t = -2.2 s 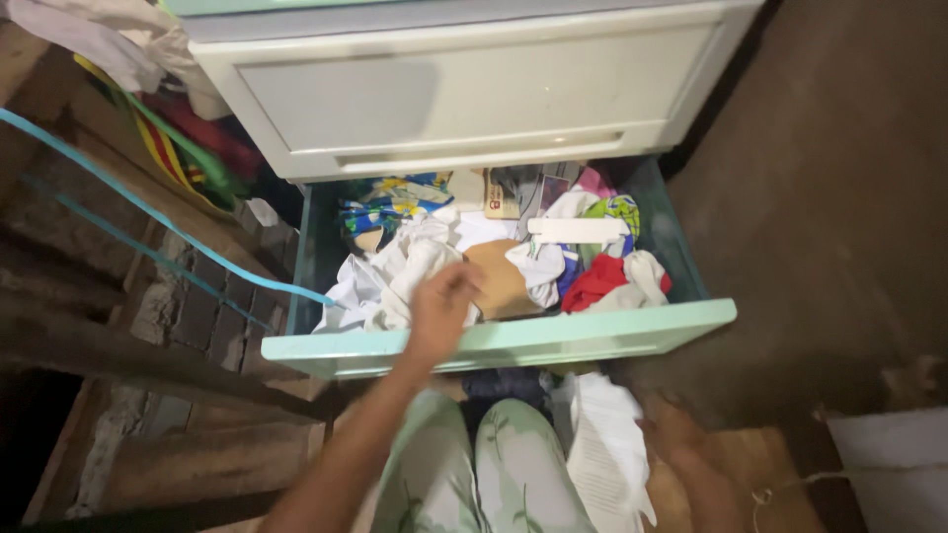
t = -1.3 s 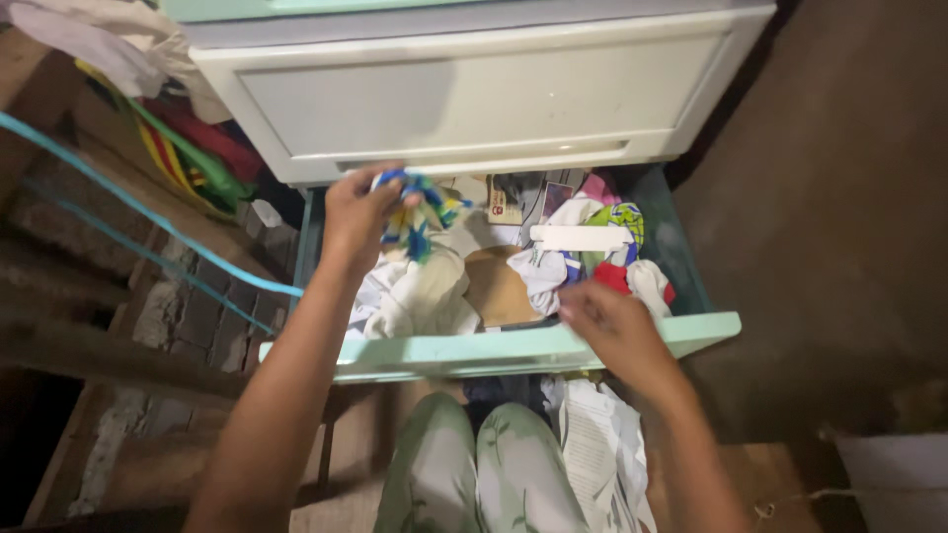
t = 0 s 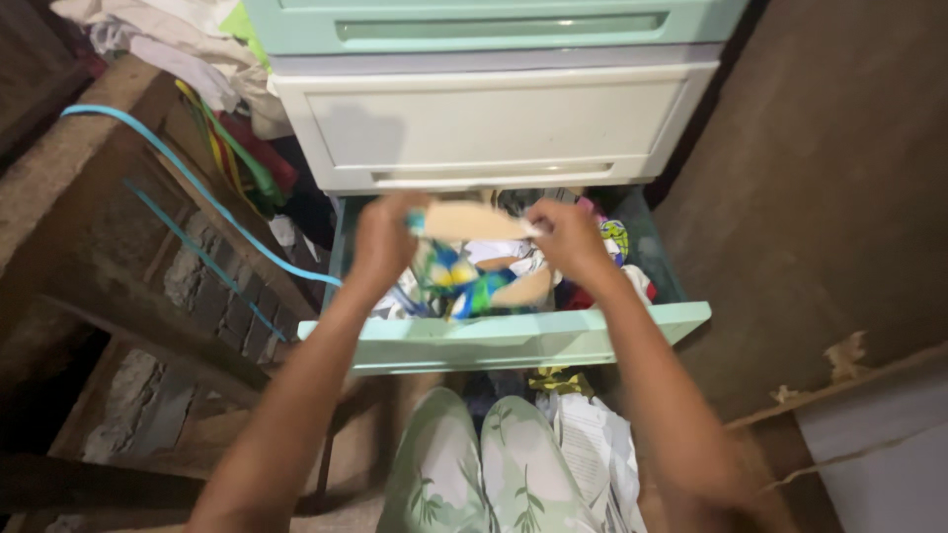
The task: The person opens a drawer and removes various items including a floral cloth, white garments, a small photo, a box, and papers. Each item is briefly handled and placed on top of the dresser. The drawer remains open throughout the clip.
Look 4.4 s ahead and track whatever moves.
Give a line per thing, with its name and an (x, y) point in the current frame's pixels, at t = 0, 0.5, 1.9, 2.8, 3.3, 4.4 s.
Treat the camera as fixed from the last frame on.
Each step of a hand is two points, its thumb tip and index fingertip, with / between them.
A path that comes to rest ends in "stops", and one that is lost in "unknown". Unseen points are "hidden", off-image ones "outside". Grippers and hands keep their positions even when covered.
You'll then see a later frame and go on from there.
blue floral swimsuit: (471, 264) (468, 274) (535, 248) (492, 202) (528, 183) (499, 194)
left hand: (414, 230)/(433, 198) (418, 217)/(423, 220) (492, 265)/(475, 233) (431, 127)/(430, 133) (452, 154)/(468, 98) (391, 122)/(393, 104)
right hand: (531, 234)/(525, 218) (538, 221)/(557, 208) (585, 196)/(560, 194) (586, 230)/(588, 224) (626, 149)/(644, 126) (594, 156)/(614, 146)

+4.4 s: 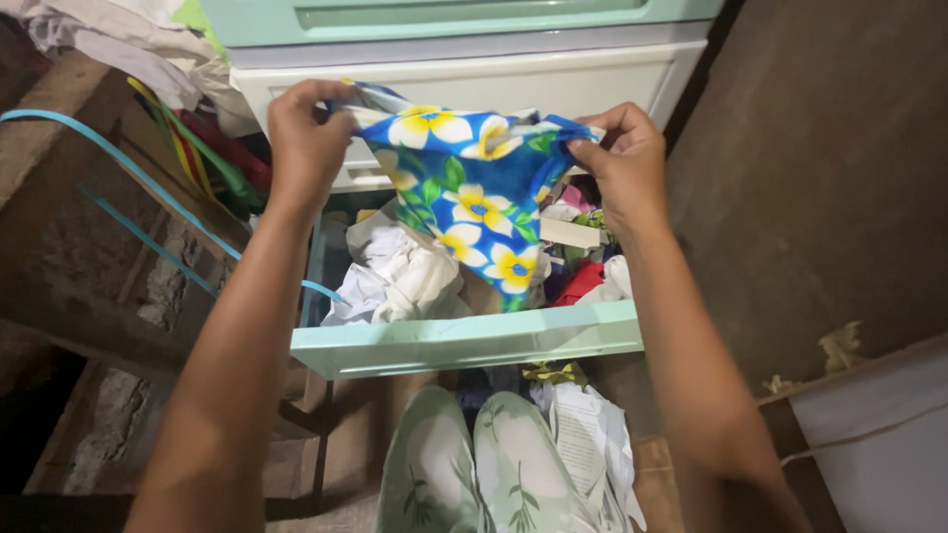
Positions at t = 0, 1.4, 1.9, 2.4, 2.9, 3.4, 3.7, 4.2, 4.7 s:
blue floral swimsuit: (468, 190) (351, 212) (369, 308) (439, 285) (464, 222) (489, 274) (464, 264) (450, 212) (427, 140)
left hand: (349, 117)/(350, 96) (183, 199)/(174, 189) (443, 347)/(456, 291) (439, 257)/(450, 240) (424, 168)/(459, 170) (477, 228)/(473, 210) (451, 196)/(443, 192) (421, 100)/(421, 122) (435, 24)/(447, 45)
right hand: (569, 144)/(589, 132) (524, 254)/(528, 243) (496, 373)/(489, 375) (532, 278)/(547, 257) (548, 203)/(527, 189) (554, 184)/(552, 163) (559, 188)/(559, 178) (590, 171)/(546, 167) (473, 141)/(475, 118)

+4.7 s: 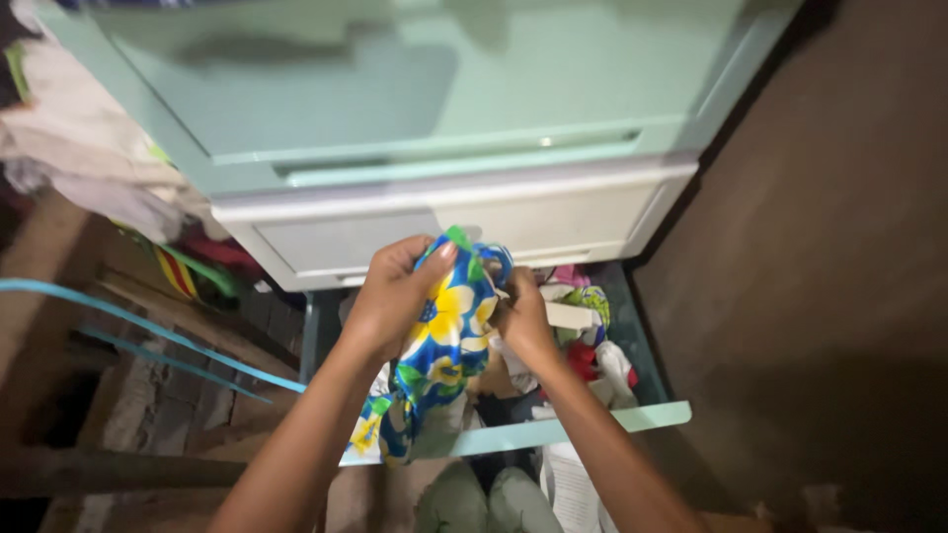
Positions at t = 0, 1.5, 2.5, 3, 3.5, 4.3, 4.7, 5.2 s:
blue floral swimsuit: (441, 329) (454, 304) (398, 222) (405, 225) (433, 242) (457, 248) (435, 275) (465, 75)
left hand: (448, 248)/(459, 260) (310, 108)/(341, 129) (321, 5)/(362, 51) (225, 15)/(268, 57) (364, 64)/(387, 94) (365, 231)/(354, 169) (347, 245)/(352, 170) (266, 48)/outside
right hand: (485, 299)/(486, 276) (571, 253)/(531, 247) (523, 291)/(504, 247) (663, 165)/(656, 140) (543, 241)/(517, 218) (568, 166)/(567, 152) (542, 245)/(527, 188) outside

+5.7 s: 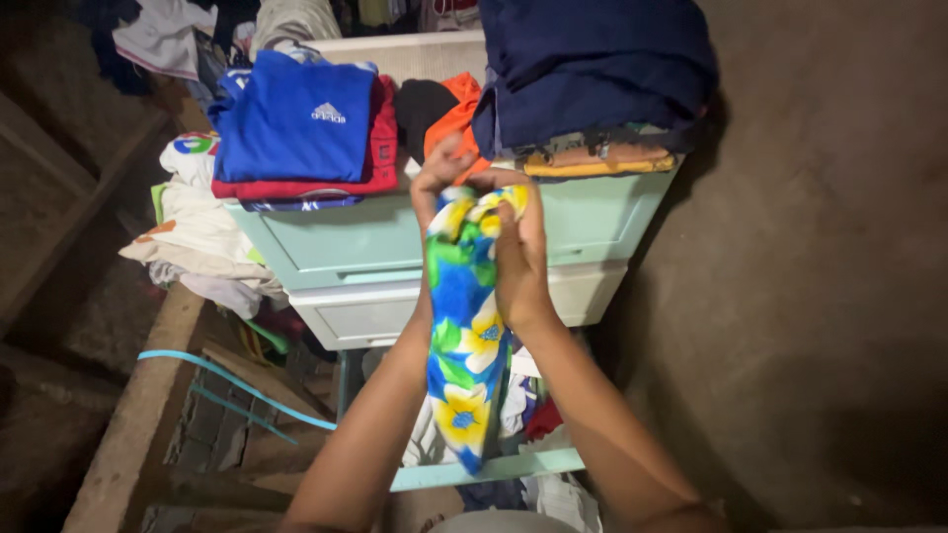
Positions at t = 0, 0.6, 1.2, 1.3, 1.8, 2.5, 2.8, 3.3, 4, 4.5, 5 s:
blue floral swimsuit: (467, 311) (528, 206) outside (595, 19) (589, 27) (586, 88) hidden hidden hidden hidden hidden
white T-shirt: (422, 437) (422, 437) (422, 437) (422, 437) (422, 437) (422, 437) (422, 437) (422, 437) (382, 337) (408, 343) (399, 343)
left hand: (493, 217)/(460, 172) (520, 232)/(521, 213) outside outside outside (495, 209)/(488, 186) (430, 358)/(430, 352) (413, 468)/(414, 459) (444, 468)/(442, 455) (467, 459)/(462, 441) (470, 422)/(456, 421)
right hand: (502, 207)/(492, 188) (548, 192)/(601, 143) outside outside outside (539, 198)/(543, 170) (512, 346)/(516, 342) (506, 420)/(516, 424) (490, 449)/(492, 456) (500, 423)/(490, 419) (508, 375)/(485, 369)

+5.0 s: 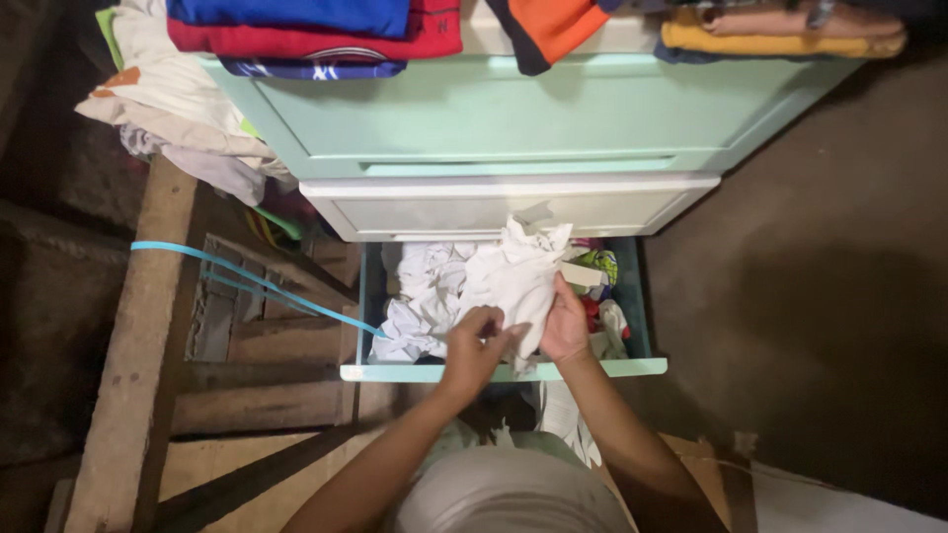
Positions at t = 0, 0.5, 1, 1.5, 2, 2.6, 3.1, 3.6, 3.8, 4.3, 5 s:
white T-shirt: (511, 289) (517, 311) (555, 312) (646, 235) (574, 265) (489, 256) (488, 320) (496, 329) stops
left hand: (515, 327)/(499, 323) (513, 296)/(500, 288) (521, 268)/(515, 246) (496, 274)/(497, 258) (396, 275)/(397, 257) (281, 200)/(281, 183) (331, 354)/(341, 346) (355, 380)/(353, 375) (349, 374)/(342, 366) (347, 372)/(343, 374) (343, 367)/(336, 365)
right hand: (559, 275)/(531, 264) (546, 295)/(557, 266) (536, 229)/(538, 235) (817, 61)/(782, 57) (738, 177)/(744, 141) (706, 187)/(715, 147) (649, 335)/(650, 335) (652, 371)/(645, 369) (647, 376)/(645, 372) (656, 379)/(646, 372) (656, 368)/(655, 363)

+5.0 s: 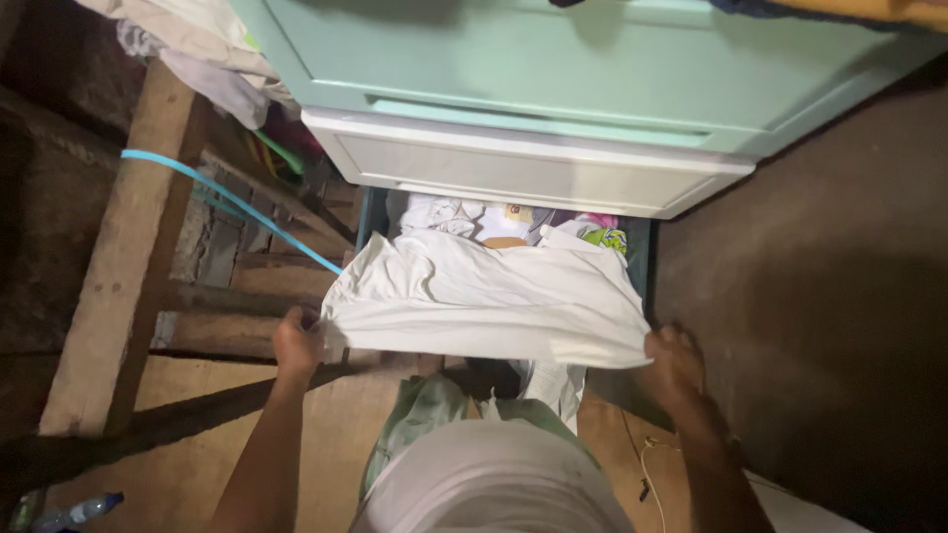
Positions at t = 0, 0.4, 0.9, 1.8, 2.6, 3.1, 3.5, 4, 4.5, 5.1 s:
white T-shirt: (486, 303) (484, 296) (484, 290) (518, 296) (506, 325) (506, 331) (497, 328) (496, 327) (452, 298) (507, 291)
left hand: (325, 321)/(318, 319) (372, 287)/(373, 263) (453, 309)/(458, 291) (408, 235)/(414, 227) (401, 328)/(402, 325) (394, 336)/(404, 318) (424, 347)/(411, 319) (494, 381)/(495, 316) (511, 380)/(499, 327) (493, 304)/(499, 282)
right hand: (647, 358)/(648, 353) (585, 299)/(580, 294) (524, 264)/(516, 246) (630, 266)/(626, 266) (636, 343)/(629, 333) (636, 364)/(635, 355) (618, 342)/(654, 334) (628, 339)/(642, 337) (501, 298)/(501, 269) (558, 298)/(557, 223)

